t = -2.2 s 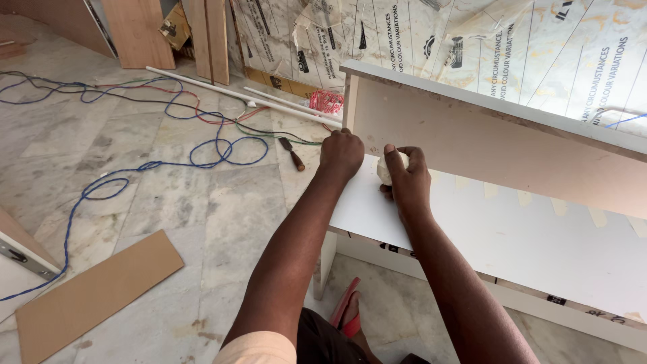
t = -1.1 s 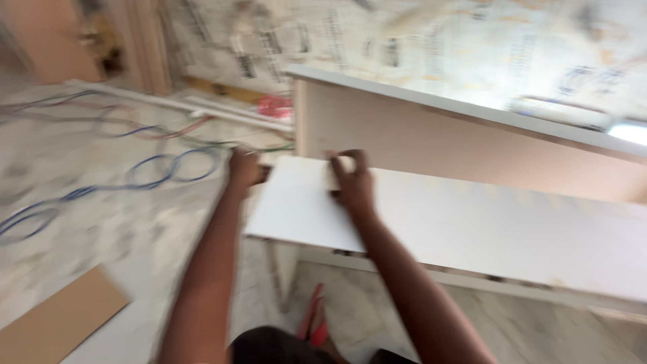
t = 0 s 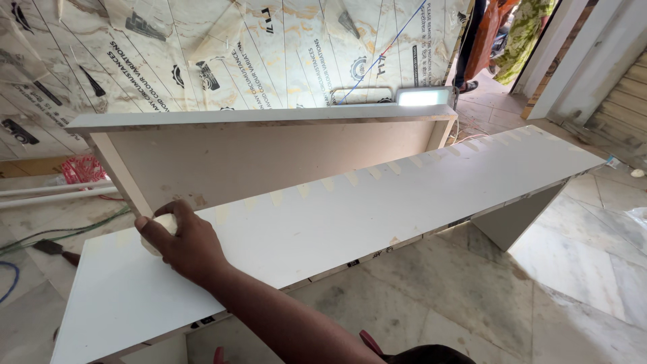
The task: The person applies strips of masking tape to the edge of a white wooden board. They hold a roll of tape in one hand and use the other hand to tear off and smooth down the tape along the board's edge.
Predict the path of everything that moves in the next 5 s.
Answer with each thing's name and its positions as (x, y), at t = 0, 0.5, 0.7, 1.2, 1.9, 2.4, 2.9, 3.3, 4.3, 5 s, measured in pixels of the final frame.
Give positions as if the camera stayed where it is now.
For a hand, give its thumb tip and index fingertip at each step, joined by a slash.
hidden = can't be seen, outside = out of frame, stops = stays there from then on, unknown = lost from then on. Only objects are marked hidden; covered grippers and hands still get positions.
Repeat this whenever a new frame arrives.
ball of cream masking tape: (159, 232) (159, 220) (155, 228) (157, 220) (160, 215) (139, 212) (154, 216) (157, 214) (177, 208) (186, 216)
left hand: (81, 319)/(81, 326) (11, 357)/outside outside (134, 209)/(126, 209) (170, 219)/(160, 200) (153, 214)/(129, 192) (161, 219)/(154, 197) (161, 219)/(141, 195) (180, 232)/(166, 193) (192, 236)/(170, 205)
right hand: (137, 221)/(160, 220) (146, 233)/(166, 199) (154, 247)/(160, 201) (137, 241)/(163, 197) (146, 230)/(173, 193) (139, 238)/(154, 187) (151, 239)/(162, 182) (160, 238)/(159, 192) (161, 208)/(172, 187) (168, 200)/(182, 196)

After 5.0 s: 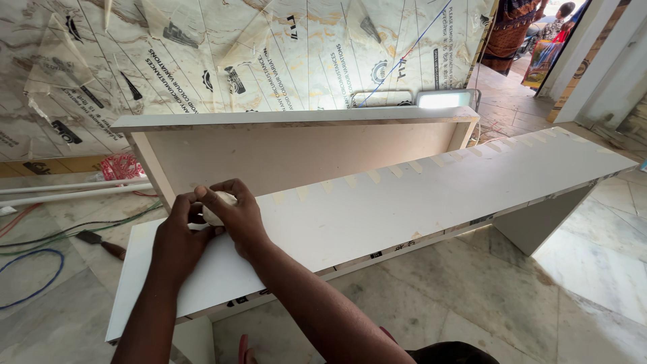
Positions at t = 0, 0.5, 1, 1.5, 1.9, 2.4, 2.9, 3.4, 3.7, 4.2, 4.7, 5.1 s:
ball of cream masking tape: (216, 207) (218, 217) (213, 214) (220, 218) (215, 219) (216, 222) (216, 225) (217, 228) (197, 223) (214, 226) stops
left hand: (221, 227)/(202, 198) (229, 239)/(203, 195) (194, 204)/(206, 198) (202, 205)/(218, 200) (185, 198)/(209, 202) (202, 198)/(193, 189) (201, 194)/(197, 197) (212, 222)/(210, 204) (207, 224)/(179, 203) (228, 239)/(206, 211) (228, 248)/(184, 200) (190, 252)/(133, 241)
right hand: (201, 191)/(213, 190) (218, 188)/(219, 202) (223, 197)/(213, 188) (215, 197)/(218, 197) (209, 197)/(203, 198) (219, 181)/(212, 200) (216, 187)/(215, 198) (220, 180)/(227, 187) (205, 192)/(203, 203) (221, 206)/(221, 212) (205, 225)/(204, 211) (197, 234)/(203, 217)

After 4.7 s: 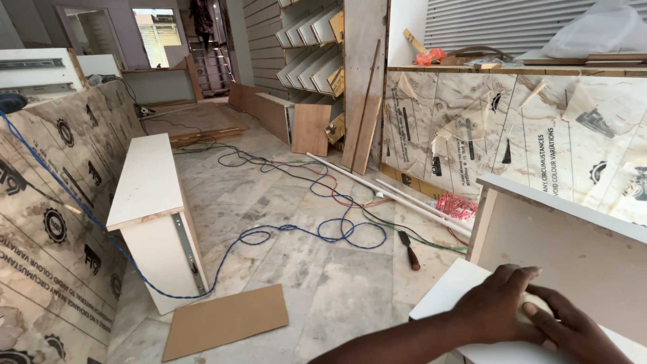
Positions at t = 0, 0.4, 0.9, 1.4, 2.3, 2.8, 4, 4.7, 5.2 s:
strip of masking tape: hidden hidden hidden hidden hidden hidden hidden (448, 275) (446, 288)
left hand: (548, 346)/(530, 271) (497, 313)/(455, 267) (482, 309)/(443, 274) (453, 287)/(461, 283) (459, 279)/(456, 279) (456, 275)/(454, 278) (463, 279)/(462, 279) (465, 255)/(464, 262) (448, 290)/(445, 282)
right hand: (525, 303)/(527, 290) (510, 304)/(521, 294) (518, 296)/(519, 293) (537, 279)/(528, 295) stops

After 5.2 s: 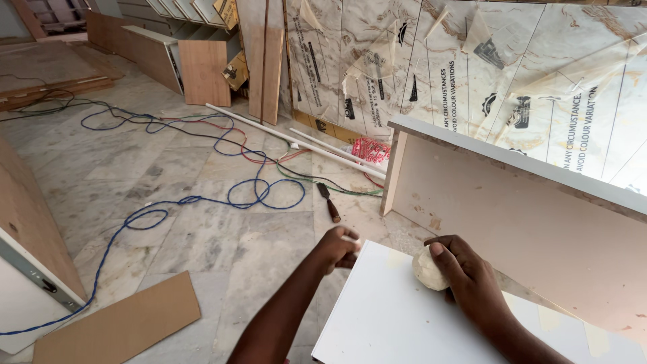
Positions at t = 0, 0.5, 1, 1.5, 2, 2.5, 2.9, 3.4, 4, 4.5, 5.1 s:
ball of cream masking tape: (432, 268) (424, 256) (422, 252) (444, 249) (443, 255) (465, 253) (455, 254) (414, 235) (371, 223) stops
strip of masking tape: (357, 245) (349, 198) (424, 217) hidden hidden hidden hidden hidden hidden hidden hidden
left hand: (358, 247)/(356, 238) (355, 210)/(346, 184) (424, 227)/(417, 191) (443, 235)/(444, 210) (431, 236)/(435, 234) (453, 285)/(453, 235) (461, 282)/(440, 236) (419, 246)/(418, 215) (373, 203)/(369, 205) (356, 205)/(362, 203) (355, 205)/(363, 198)
right hand: (434, 241)/(429, 251) (413, 266)/(426, 232) (406, 270)/(435, 229) (431, 249)/(448, 228) (451, 240)/(445, 227) (492, 227)/(463, 232) (481, 230)/(448, 233) (464, 237)/(452, 222) (423, 276)/(414, 266) (393, 273)/(402, 270) (396, 264)/(400, 263)

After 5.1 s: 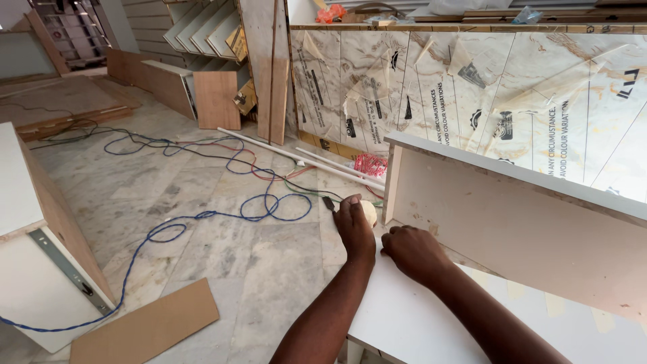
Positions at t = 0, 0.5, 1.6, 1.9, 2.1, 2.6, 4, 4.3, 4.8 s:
ball of cream masking tape: (365, 213) (365, 213) (374, 212) (379, 214) (380, 213) (382, 215) (414, 231) (415, 229) (411, 222)
strip of masking tape: hidden hidden hidden (401, 243) (409, 244) (426, 245) (414, 203) (423, 207) hidden
left hand: (353, 198)/(360, 194) (354, 203)/(361, 198) (363, 200)/(367, 197) (366, 201)/(375, 198) (367, 201)/(374, 197) (383, 210)/(379, 199) (427, 244)/(399, 195) (428, 242)/(414, 195) (419, 225)/(410, 206)
right hand: (390, 248)/(394, 247) (387, 251)/(393, 249) (402, 223)/(407, 227) (395, 250)/(407, 246) (401, 242)/(415, 244) (434, 219)/(438, 219) (436, 199)/(422, 190) (442, 207)/(427, 197) (452, 236)/(433, 215)

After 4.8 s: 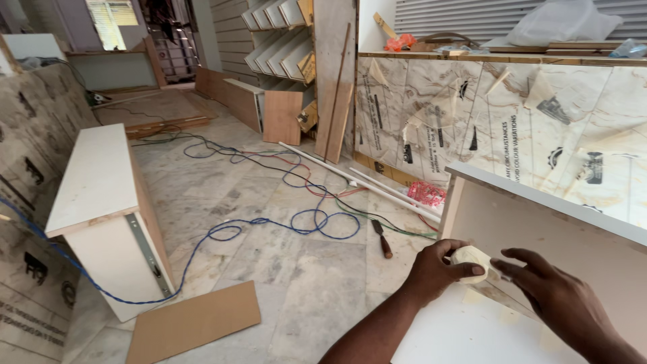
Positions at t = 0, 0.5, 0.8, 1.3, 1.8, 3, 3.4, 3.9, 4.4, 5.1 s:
ball of cream masking tape: (470, 264) (470, 263) (484, 268) (484, 280) (480, 278) (446, 255) stops
left hand: (480, 270)/(470, 246) (466, 247)/(470, 255) (469, 244)/(481, 260) (485, 259)/(483, 262) (504, 308)/(479, 242) (456, 242)/(441, 240) (456, 241)/(441, 237) (457, 241)/(443, 239) (458, 241)/(443, 240) (462, 245)/(445, 242)
right hand: (517, 287)/(495, 260) (481, 295)/(482, 258) (485, 281)/(493, 255) (483, 279)/(494, 259) (496, 273)/(480, 264) (471, 294)/(474, 298) (471, 300)/(477, 299) (469, 300)/(478, 302) (469, 294)/(488, 293) (485, 279)/(491, 289)

